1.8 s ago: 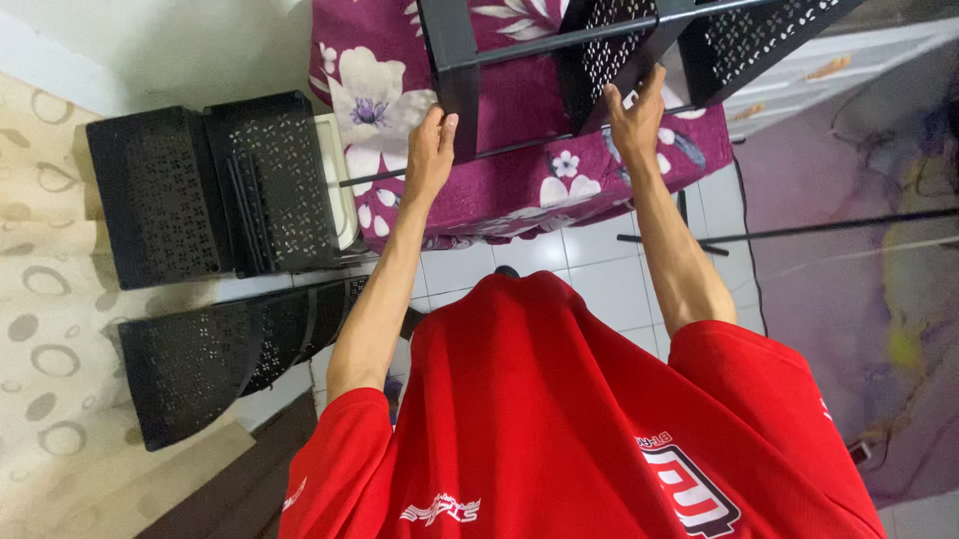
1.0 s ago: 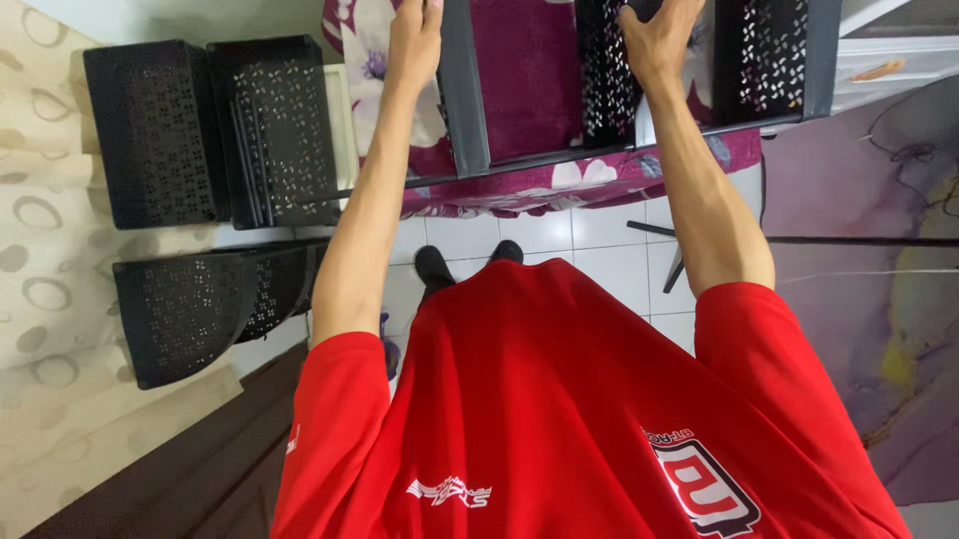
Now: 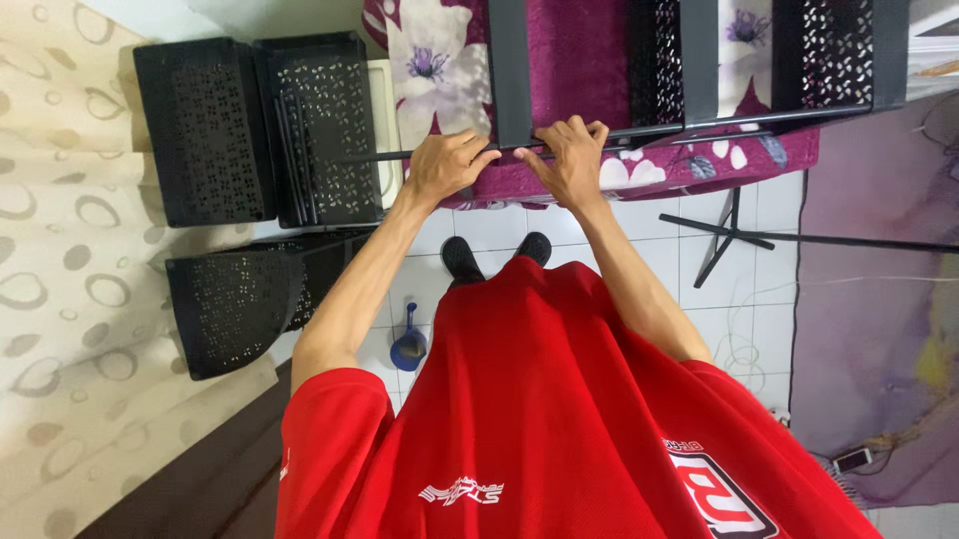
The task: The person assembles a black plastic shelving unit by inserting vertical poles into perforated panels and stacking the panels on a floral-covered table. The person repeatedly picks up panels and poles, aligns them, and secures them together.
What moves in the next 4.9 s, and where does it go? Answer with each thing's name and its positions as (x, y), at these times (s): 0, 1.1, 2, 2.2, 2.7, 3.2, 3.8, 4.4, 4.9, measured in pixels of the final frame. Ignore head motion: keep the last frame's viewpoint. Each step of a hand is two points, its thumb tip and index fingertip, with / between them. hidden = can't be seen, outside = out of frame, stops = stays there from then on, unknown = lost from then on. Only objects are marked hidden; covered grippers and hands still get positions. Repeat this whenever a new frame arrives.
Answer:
black plastic shelving unit: (677, 67) (669, 6) (669, 6) (669, 6) (669, 6) (644, 22) (654, 9) (694, 34) (696, 2)
black perforated rectangular tray: (509, 72) (489, 25) (489, 25) (489, 25) (489, 25) (484, 25) (495, 6) (507, 51) (487, 24)
short black pole: (412, 154) (367, 164) (310, 131) (318, 133) hidden hidden hidden hidden hidden
left hand: (498, 155)/(483, 146) (386, 187)/(378, 184) (330, 156)/(319, 157) (332, 162)/(323, 162) (326, 136)/(317, 141) (500, 150)/(463, 90) (529, 120)/(517, 79) (560, 27)/outside (539, 20)/outside
right hand: (515, 153)/(537, 137) (392, 202)/(388, 200) (351, 183)/(348, 163) (351, 182)/(349, 165) (359, 174)/(356, 156) (601, 133)/(616, 108) (654, 124)/(679, 78) (754, 5)/outside outside

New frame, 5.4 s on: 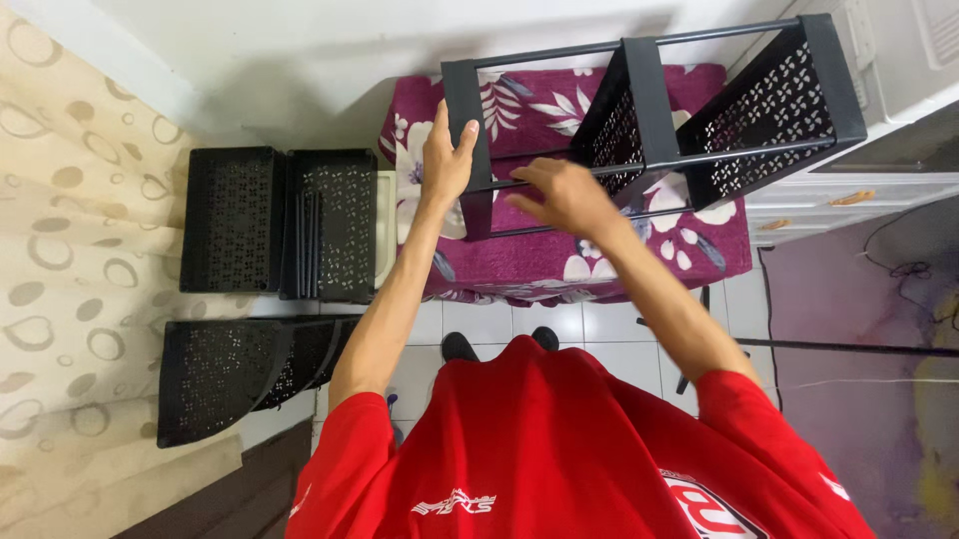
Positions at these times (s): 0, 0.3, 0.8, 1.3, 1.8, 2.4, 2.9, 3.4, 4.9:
black plastic shelving unit: (632, 123) (634, 124) (643, 132) (642, 134) (637, 132) (628, 133) (621, 89) (586, 137) (600, 171)
black perforated rectangular tray: (469, 138) (469, 134) (471, 129) (470, 129) (471, 129) (462, 131) (454, 93) (439, 133) (463, 158)
left hand: (474, 123)/(453, 96) (476, 116)/(457, 88) (476, 115)/(455, 87) (475, 114)/(453, 87) (474, 116)/(454, 93) (487, 86)/(450, 44) (472, 109)/(435, 67) (457, 182)/(420, 136) (454, 195)/(452, 193)
right hand: (515, 193)/(522, 170) (494, 194)/(508, 178) (483, 197)/(518, 193) (482, 193)/(499, 183) (489, 207)/(507, 187) (627, 109)/(675, 54) (614, 139)/(662, 104) (589, 200)/(636, 183) (465, 243)/(491, 239)

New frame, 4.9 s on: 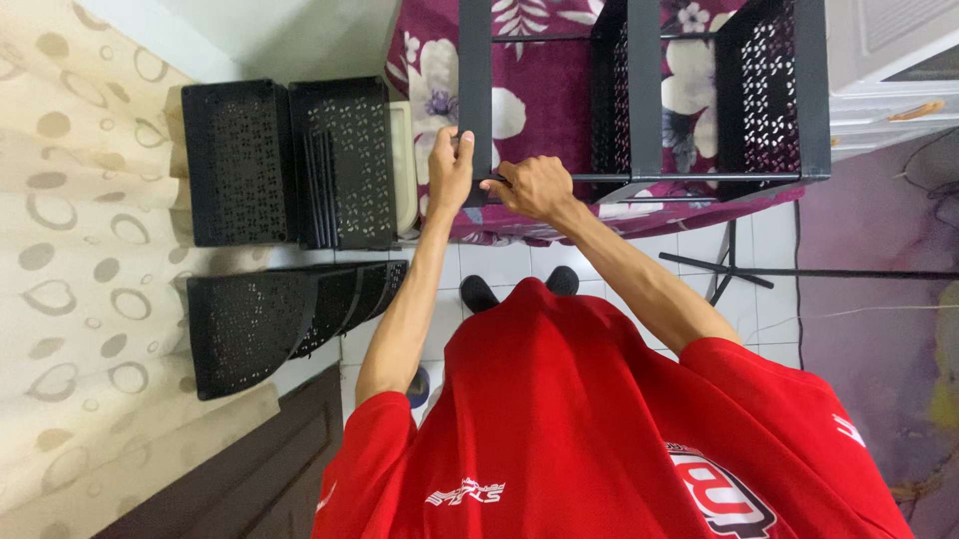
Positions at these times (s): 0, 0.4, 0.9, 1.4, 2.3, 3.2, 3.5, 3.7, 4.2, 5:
black plastic shelving unit: (629, 97) (667, 59) (677, 58) (650, 59) (628, 90) (661, 31) (657, 39) (663, 38) (655, 71) (662, 61)
black perforated rectangular tray: (475, 90) (478, 52) (472, 91) (452, 52) (468, 103) (464, 38) (464, 38) (463, 38) (458, 73) (463, 72)
short black pole: hidden hidden hidden hidden hidden hidden outside (576, 39) (567, 124) (576, 122)
left hand: (467, 132)/(464, 131) (492, 90)/(485, 92) (465, 54)/(465, 67) (437, 72)/(438, 64) (462, 151)/(449, 176) (490, 70)/(452, 54) (490, 107)/(456, 92) (490, 119)/(445, 91) (481, 144)/(458, 113) (460, 93)/(455, 104)
right hand: (483, 186)/(510, 180) (526, 107)/(536, 78) (509, 89)/(536, 52) (524, 116)/(544, 88) (580, 186)/(595, 169) (637, 76)/(680, 42) (625, 101)/(669, 79) (618, 116)/(661, 105) (611, 175)/(649, 152) (493, 146)/(504, 125)

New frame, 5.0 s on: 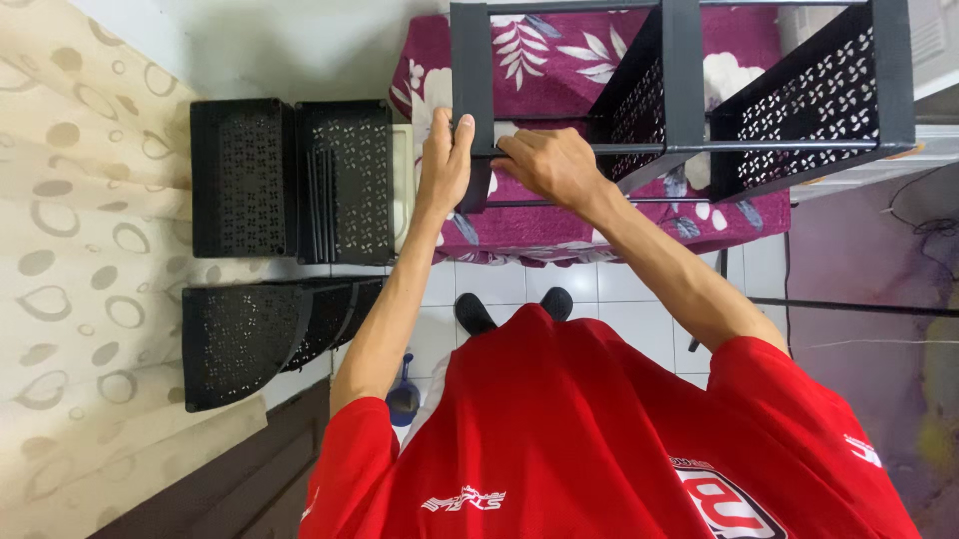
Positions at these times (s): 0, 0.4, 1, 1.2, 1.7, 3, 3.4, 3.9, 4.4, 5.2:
black plastic shelving unit: (659, 97) (669, 103) (662, 99) (663, 102) (664, 101) (641, 109) stops
black perforated rectangular tray: (470, 97) (473, 102) (473, 108) (473, 122) (468, 128) (395, 126) (384, 133) (352, 194) (373, 224) (349, 181)
short black pole: (572, 6) (572, 6) (572, 6) (574, 24) (562, 34) hidden hidden outside stops
left hand: (466, 117)/(462, 127) (466, 114)/(461, 125) (473, 14)/(458, 4) (467, 35)/(460, 27) (460, 43)/(452, 35) (474, 200)/(485, 182) (471, 227)/(489, 203) (305, 283)/(274, 274) (332, 306)/(320, 293) (306, 238)/(299, 222)
right hand: (497, 168)/(508, 149) (502, 177)/(532, 169) (517, 83)/(527, 63) (509, 56)/(514, 10) (485, 71)/(527, 44) (474, 105)/(481, 91) (457, 128)/(462, 74) (426, 206)/(414, 146) (437, 271)/(432, 220) (394, 248)/(396, 219)

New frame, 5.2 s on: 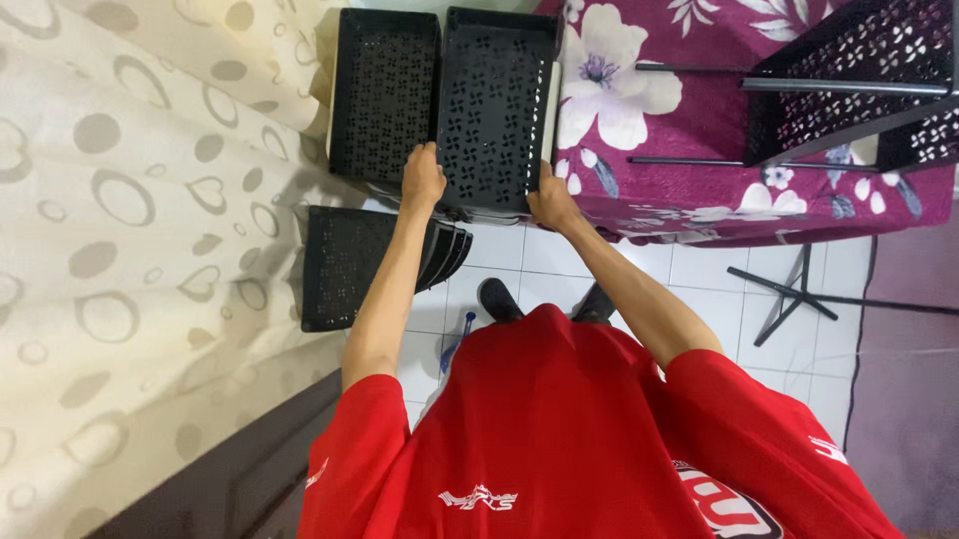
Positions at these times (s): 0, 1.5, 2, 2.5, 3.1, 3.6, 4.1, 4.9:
black plastic shelving unit: (847, 82) (847, 82) (917, 67) (881, 59) (877, 65) (861, 68) stops
short black pole: (842, 85) (842, 85) (855, 87) (828, 89) (881, 80) (800, 75) (606, 95) (468, 117)
left hand: (437, 166)/(434, 149) (625, 126)/(621, 103) (911, 119)/(937, 79) (928, 110)/(906, 95) (942, 70)/(929, 57) (856, 17)/outside (621, 148)/(604, 139) (473, 148)/(461, 145)
right hand: (534, 190)/(539, 160) (687, 182)/(692, 161) outside (939, 115)/outside (954, 112)/outside (765, 160)/(760, 152) (614, 163)/(605, 160) (524, 188)/(522, 157)

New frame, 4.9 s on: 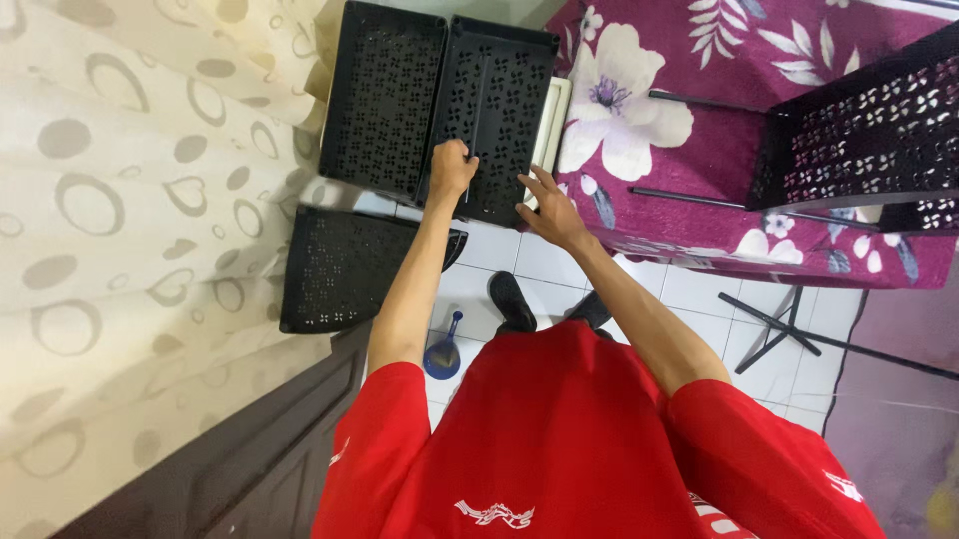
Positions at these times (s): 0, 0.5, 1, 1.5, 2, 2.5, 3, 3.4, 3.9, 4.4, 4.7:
black plastic shelving unit: (869, 132) (869, 132) (869, 132) (869, 132) (863, 137) (856, 136) (849, 140) stops
short black pole: (895, 4) (895, 4) (895, 4) (895, 4) (854, 12) (856, 21) (826, 42) (871, 67) (635, 92) (463, 124) (461, 145)
left hand: (476, 159)/(465, 154) (474, 161)/(461, 157) (533, 112)/(521, 111) (896, 83)/(907, 62) outside outside (955, 29)/outside outside (649, 122)/(637, 114) (465, 146)/(454, 143) (462, 158)/(450, 153)
right hand: (521, 210)/(523, 177) (514, 199)/(518, 173) outside outside (954, 89)/outside (951, 94)/outside (952, 91)/outside (893, 108)/(920, 74) (634, 144)/(629, 147) (515, 195)/(512, 171) (512, 200)/(509, 174)

